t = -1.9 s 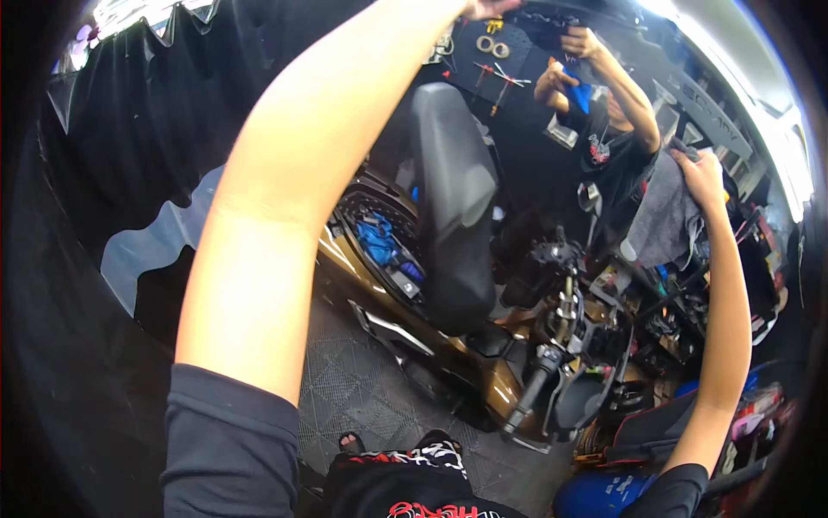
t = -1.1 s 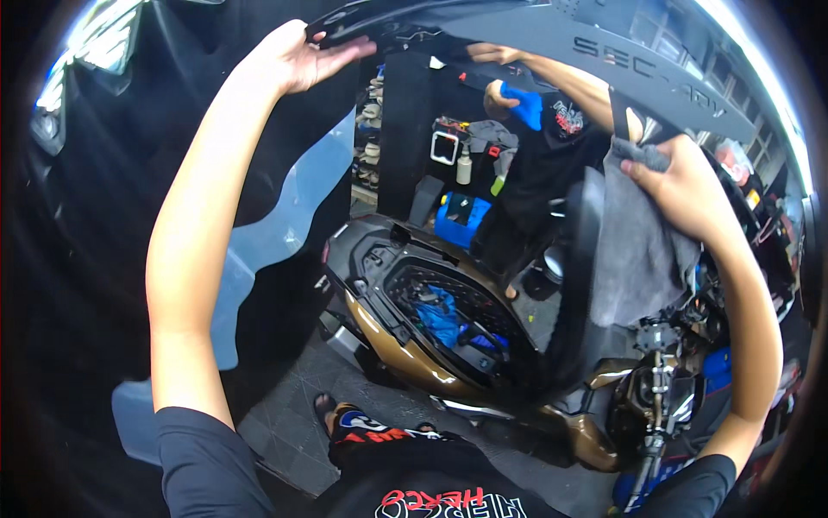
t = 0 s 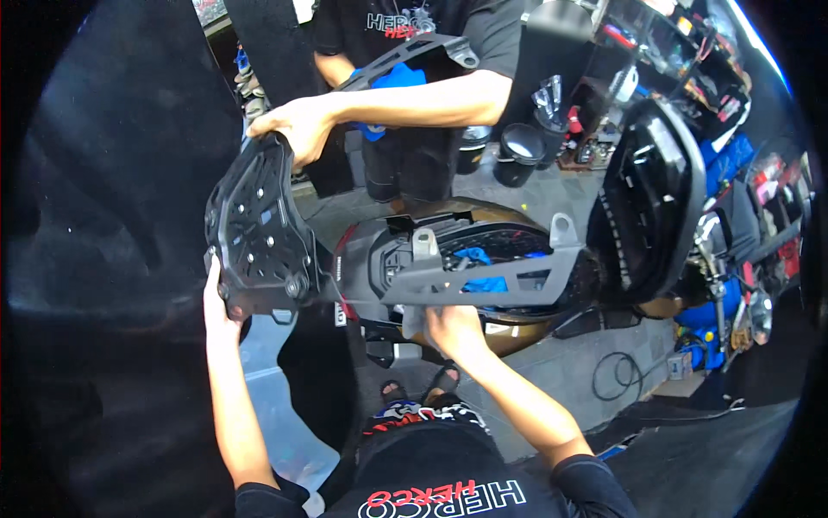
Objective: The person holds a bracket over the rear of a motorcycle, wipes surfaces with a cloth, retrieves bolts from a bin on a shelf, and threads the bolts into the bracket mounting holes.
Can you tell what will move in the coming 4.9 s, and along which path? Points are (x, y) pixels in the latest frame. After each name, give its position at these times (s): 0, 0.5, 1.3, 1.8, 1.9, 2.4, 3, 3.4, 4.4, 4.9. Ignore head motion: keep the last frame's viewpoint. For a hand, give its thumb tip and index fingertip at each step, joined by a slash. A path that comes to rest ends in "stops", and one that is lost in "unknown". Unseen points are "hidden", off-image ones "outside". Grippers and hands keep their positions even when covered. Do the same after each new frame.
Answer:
black metal luggage rack bracket: (269, 240) (267, 242) (270, 251) (262, 256) (256, 256) (255, 266) (253, 255) (248, 258) (253, 259) (256, 258)
grey cloth: (417, 324) (402, 353) (379, 354) (353, 370) (346, 376) (343, 367) (335, 360) (339, 356) (338, 371) (342, 372)
left hand: (213, 256)/(233, 249) (215, 260)/(237, 258) (219, 257)/(234, 258) (215, 258)/(226, 264) (211, 257)/(221, 262) (212, 267)/(216, 270) (210, 256)/(211, 250) stops
right hand: (430, 307)/(437, 283) (416, 323)/(420, 308) (384, 333)/(387, 324) (356, 340)/(366, 329) (345, 347)/(354, 336) (339, 342)/(354, 336) (336, 341)/(363, 337) (337, 346)/(364, 339) (343, 364)/(360, 359) (345, 366)/(359, 361)

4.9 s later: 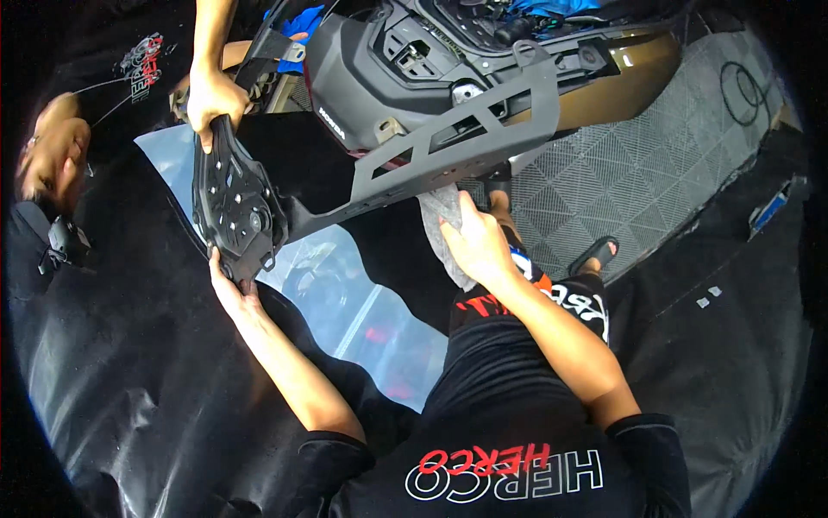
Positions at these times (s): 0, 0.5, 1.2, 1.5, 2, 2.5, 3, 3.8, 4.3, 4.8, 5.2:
black metal luggage rack bracket: (241, 205) (244, 205) (239, 204) (241, 201) (245, 197) (246, 192) (248, 194) (253, 193) (250, 183) stops
grey cloth: (442, 233) (445, 235) (451, 236) (455, 240) (456, 245) (456, 244) (469, 246) (478, 244) (482, 241) stops
left hand: (212, 249)/(220, 241) (212, 250)/(219, 246) (212, 248)/(220, 242) (211, 243)/(219, 234) (209, 241)/(213, 228) (203, 239)/(211, 229) stops
right hand: (440, 226)/(455, 203) (442, 227)/(458, 198) (456, 224)/(467, 194) (460, 225)/(470, 190) (460, 230)/(470, 191) (460, 231)/(470, 193) (474, 234)/(489, 201) (482, 230)/(494, 204) (482, 230)/(493, 200) (489, 223)/(495, 192) (493, 221)/(503, 186)

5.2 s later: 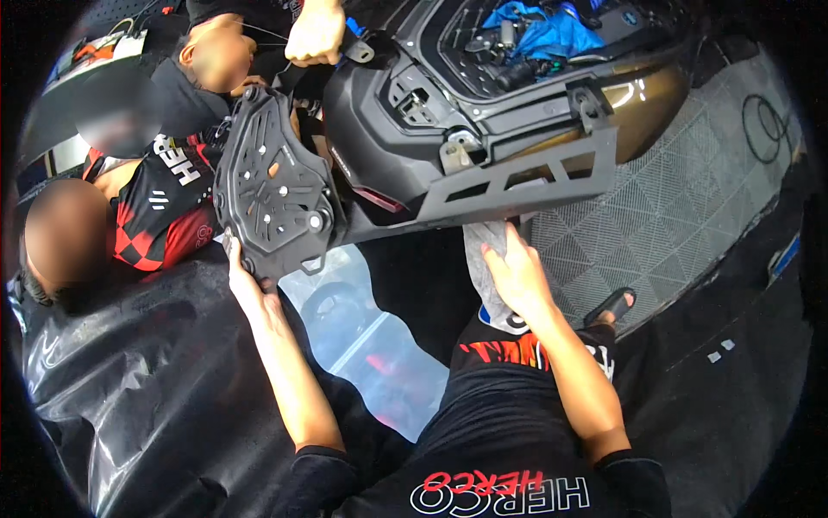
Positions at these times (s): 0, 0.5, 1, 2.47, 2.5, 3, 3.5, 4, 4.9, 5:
black metal luggage rack bracket: (279, 189) (300, 202) (298, 193) (310, 194) (308, 193) (306, 189) (310, 186) (305, 189) (296, 188) (295, 188)
grey cloth: (481, 265) (484, 253) (499, 270) (498, 267) (496, 265) (494, 268) (499, 256) (507, 260) (492, 268) (489, 263)
left hand: (234, 237)/(239, 229) (243, 239)/(253, 229) (266, 245)/(273, 236) (291, 242)/(302, 233) (290, 242)/(301, 233) (287, 233)/(299, 228) (283, 234)/(294, 228) (281, 240)/(295, 229) (277, 246)/(294, 234) (276, 246)/(293, 234)
right hand: (490, 253)/(503, 220) (486, 251)/(501, 227) (501, 250)/(520, 226) (484, 217)/(504, 213) (482, 216)/(503, 215) (478, 216)/(499, 212) (496, 231)/(514, 201) (491, 217)/(506, 198) (463, 224)/(483, 201) (470, 209)/(487, 196)

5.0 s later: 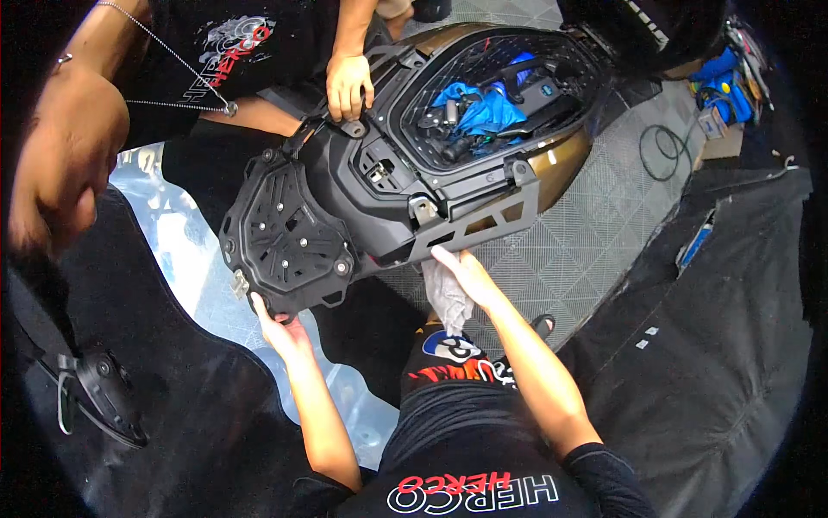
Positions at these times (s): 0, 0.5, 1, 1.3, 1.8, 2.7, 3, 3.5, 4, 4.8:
black metal luggage rack bracket: (290, 234) (289, 233) (295, 239) (439, 226) (445, 246) (407, 269) (419, 257) (460, 218) stops
grey cloth: (446, 297) (443, 293) (454, 288) (455, 267) (445, 255) (456, 272) (454, 276) (456, 246) (464, 269) (449, 270)
left hand: (252, 293)/(262, 283) (252, 293)/(263, 282) (255, 290)/(261, 276) (259, 278)/(257, 270) (264, 275)/(261, 267) (290, 288)/(277, 289) (288, 279)/(281, 279) (429, 230)/(427, 236) (431, 224)/(421, 219) (373, 285)/(375, 270)
right hand: (433, 255)/(438, 245) (438, 245)/(441, 238) (441, 239)/(449, 234) (437, 246)/(449, 230) (430, 230)/(444, 218) (439, 248)/(440, 235) (443, 248)/(439, 232) (445, 213)/(441, 200) (444, 219)/(444, 213) (438, 227)/(445, 226)

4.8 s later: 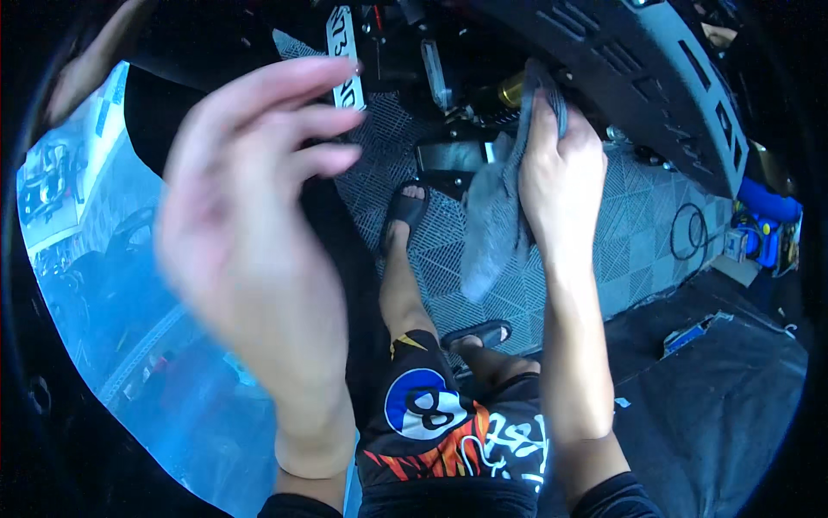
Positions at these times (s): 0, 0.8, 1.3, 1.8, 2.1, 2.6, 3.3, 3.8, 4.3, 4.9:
grey cloth: (498, 207) (523, 80) (521, 90) (513, 92) (499, 78) (502, 175) (494, 315) (583, 449) (620, 388) (523, 251)
left hand: (310, 109)/(343, 76) (526, 99)/(501, 96) (517, 108)/(498, 114) (505, 102)/(488, 111) (496, 90)/(479, 101) (519, 96)/(506, 79) (483, 242)/(480, 239) (618, 394)/(607, 380) (596, 366)/(633, 312) (520, 284)/(514, 261)
right hand: (539, 101)/(540, 114) (490, 113)/(506, 107) (471, 143)/(503, 112) (468, 138)/(491, 112) (465, 118)/(479, 113) (468, 129)/(483, 110) (505, 307)/(510, 289) (593, 433)/(591, 416) (616, 384)/(616, 370) (678, 303)/(672, 290)

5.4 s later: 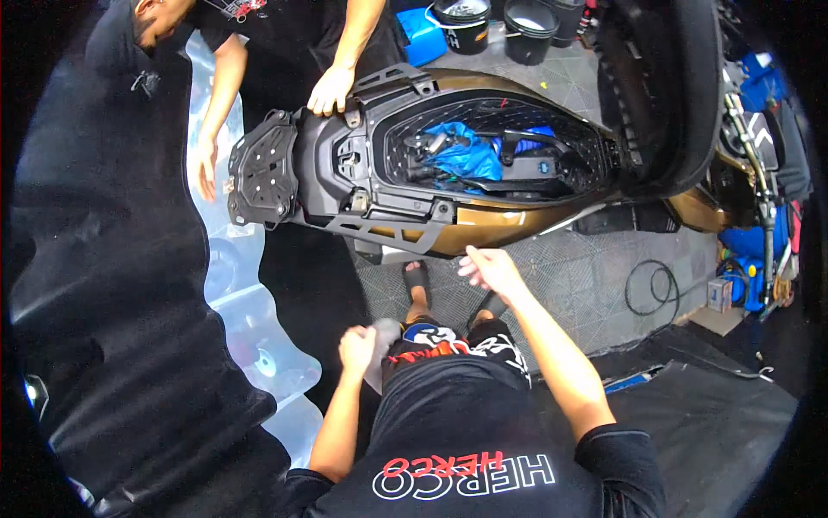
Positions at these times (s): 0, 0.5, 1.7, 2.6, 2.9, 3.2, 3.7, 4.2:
grey cloth: (382, 350) (275, 245) (278, 253) (275, 256) (278, 255) (274, 254) (271, 256) (275, 247)
left hand: (373, 327)/(366, 330) (238, 221)/(254, 228) (245, 217)/(250, 228) (242, 221)/(248, 233) (244, 219)/(251, 232) (243, 217)/(250, 230) (239, 218)/(246, 230) (240, 212)/(247, 224)
right hand: (472, 251)/(467, 263) (453, 241)/(447, 258) (444, 207)/(448, 223) (442, 204)/(445, 219) (450, 239)/(456, 260) (447, 238)/(438, 253) stops

